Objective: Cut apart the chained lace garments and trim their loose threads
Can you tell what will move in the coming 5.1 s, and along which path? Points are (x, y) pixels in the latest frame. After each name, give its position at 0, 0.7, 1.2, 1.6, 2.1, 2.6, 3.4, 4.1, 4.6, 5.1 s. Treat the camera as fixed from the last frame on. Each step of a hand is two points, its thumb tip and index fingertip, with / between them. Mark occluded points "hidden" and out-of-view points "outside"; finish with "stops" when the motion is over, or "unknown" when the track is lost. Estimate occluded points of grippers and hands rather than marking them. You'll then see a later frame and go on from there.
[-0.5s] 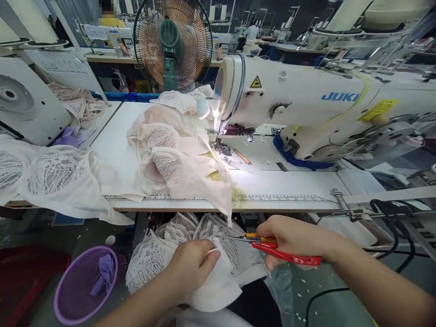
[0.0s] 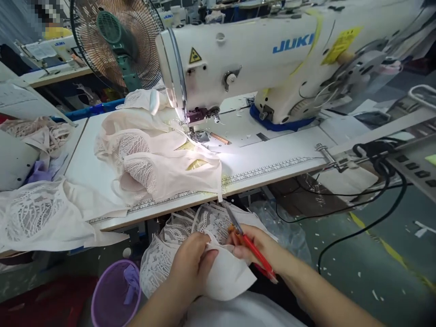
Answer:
red and orange scissors: (247, 242) (244, 238) (261, 244) (260, 249) (262, 253) (269, 269) (268, 269) (270, 246) (379, 249) (304, 211)
pale lace bra: (221, 274) (229, 263) (222, 262) (221, 257) (235, 271) (221, 268) (220, 269) (219, 244) (166, 279) (208, 241)
left hand: (211, 248)/(215, 248) (219, 251)/(226, 253) (220, 242)/(217, 248) (206, 246)/(208, 233) (237, 253)/(239, 264) (230, 243)/(224, 253) (228, 245)/(223, 256) (213, 261)/(213, 227) unknown
right hand: (233, 254)/(238, 247) (242, 249)/(245, 240) (241, 250)/(247, 246) (238, 248)/(248, 247) (240, 260)/(248, 256) (263, 286)/(271, 280) (253, 274)/(277, 278) (243, 248)/(249, 246) (312, 237)/(300, 241) (289, 209)/(292, 210)

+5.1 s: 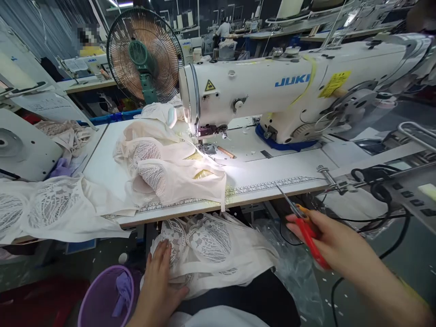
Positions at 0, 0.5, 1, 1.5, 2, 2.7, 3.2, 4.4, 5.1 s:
red and orange scissors: (304, 227) (221, 170) (277, 252) (303, 234) (279, 239) (248, 245) (246, 239) (254, 250) (261, 258)
pale lace bra: (208, 250) (201, 257) (201, 257) hidden hidden hidden hidden hidden hidden
pale lace bra: (170, 180) (170, 180) (185, 221) (170, 252) (216, 277) (209, 297) (205, 294) (216, 278) (216, 278)
left hand: (175, 277)/(173, 247) (175, 314)/(194, 316) (148, 203)/(147, 177) (115, 234)/(118, 226) (190, 262)/(202, 241) (214, 254)/(202, 271) (210, 255)/(198, 269) (213, 256)/(207, 232) (216, 255)/(209, 256)
right hand: (289, 224)/(293, 226) (219, 180)/(224, 176) (243, 273)/(254, 265) (271, 250)/(284, 249) unknown

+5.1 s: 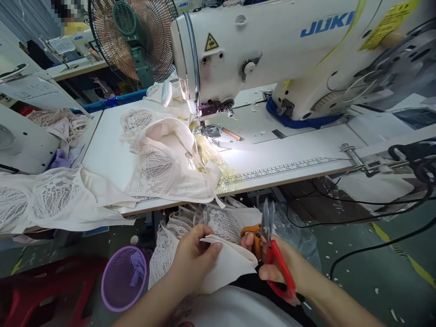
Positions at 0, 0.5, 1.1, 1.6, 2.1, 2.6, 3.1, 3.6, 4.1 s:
red and orange scissors: (270, 247) (270, 259) (269, 259) (260, 256) (276, 271) (303, 266) (281, 241) (288, 227) (282, 230)
pale lace bra: (221, 265) (219, 270) (216, 273) (244, 275) (221, 259) (234, 313) (236, 270) (222, 264) (222, 270)
left hand: (221, 244)/(213, 244) (219, 255)/(216, 252) (214, 252)/(209, 253) (240, 263)/(238, 269) (224, 235)/(219, 247) (241, 279)/(218, 286) (229, 256)/(236, 250) (211, 248)/(218, 264) (213, 253)/(218, 260)
right hand: (259, 271)/(248, 247) (247, 256)/(253, 262) (248, 260)/(255, 268) (240, 261)/(251, 265) (244, 276)/(249, 252) (263, 293)/(256, 276) (251, 240)/(260, 242) (258, 227)/(259, 227) (250, 235)/(256, 231)

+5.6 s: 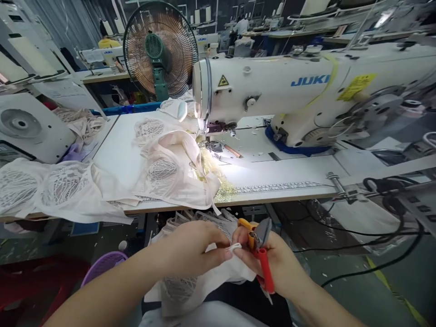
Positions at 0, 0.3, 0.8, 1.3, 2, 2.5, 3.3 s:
red and orange scissors: (260, 250) (262, 249) (274, 246) (268, 238) (294, 258) (295, 261) (292, 254)
pale lace bra: (208, 283) (221, 268) (229, 265) (233, 272) (234, 260) (233, 260) (238, 260)
left hand: (232, 252)/(228, 260) (231, 242)/(224, 257) (236, 245)/(229, 258) (249, 250)/(229, 263) (246, 239)/(225, 251) (241, 237)/(219, 243) (247, 246)/(237, 250)
right hand: (231, 250)/(240, 248) (237, 257)/(242, 243) (251, 252)/(252, 243) (251, 248)/(258, 242) (294, 288)/(312, 271) (287, 284)/(310, 269) (285, 281)/(302, 260)

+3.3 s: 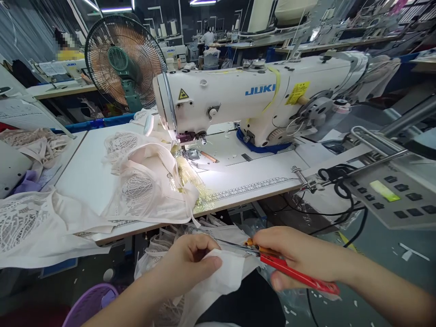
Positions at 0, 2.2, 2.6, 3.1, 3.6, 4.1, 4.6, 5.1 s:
red and orange scissors: (269, 258) (277, 218) (175, 189) (188, 207) (203, 228) (223, 255) (226, 254) (225, 266)
pale lace bra: (215, 282) (153, 267) stops
pale lace bra: (146, 188) (146, 188) (143, 197) (167, 243) (204, 315) (187, 324) (183, 326) (183, 302)
left hand: (225, 261)/(217, 266) (139, 226)/(148, 215) (112, 169)/(120, 161) unknown
right hand: (265, 289)/(278, 262) (259, 218)/(256, 205) (173, 188)/(179, 189) unknown

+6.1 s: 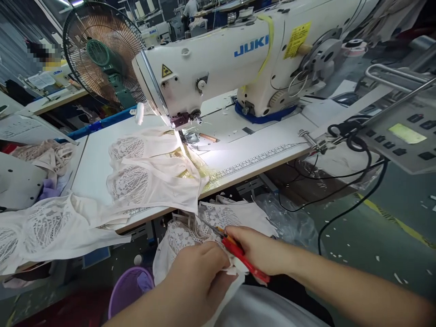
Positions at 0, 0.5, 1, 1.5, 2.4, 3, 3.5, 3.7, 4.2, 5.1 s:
red and orange scissors: (233, 246) (247, 238) (251, 246) (234, 237) (232, 241) (244, 249) (235, 245) (235, 248) (229, 245) (254, 260)
pale lace bra: (221, 289) (205, 265) (201, 275) (200, 284) (201, 279) (201, 270) (206, 266) (210, 281) (199, 272) (208, 282)
left hand: (230, 272)/(225, 283) (212, 231)/(212, 235) (206, 241)/(203, 252) (208, 245)/(201, 256) (210, 239)/(212, 247) (194, 237)/(191, 250) (195, 248)/(201, 238) (219, 252)/(220, 258) (207, 233)/(204, 246) (210, 239)/(209, 254)
right hand: (236, 264)/(232, 249) (236, 259)/(232, 238) (234, 246)/(234, 244) (217, 241)/(223, 241) (216, 244)/(222, 242) (226, 246)/(234, 247) (225, 251)/(235, 249) (226, 250)/(237, 250) (218, 253)/(227, 251) (249, 284)/(266, 268)

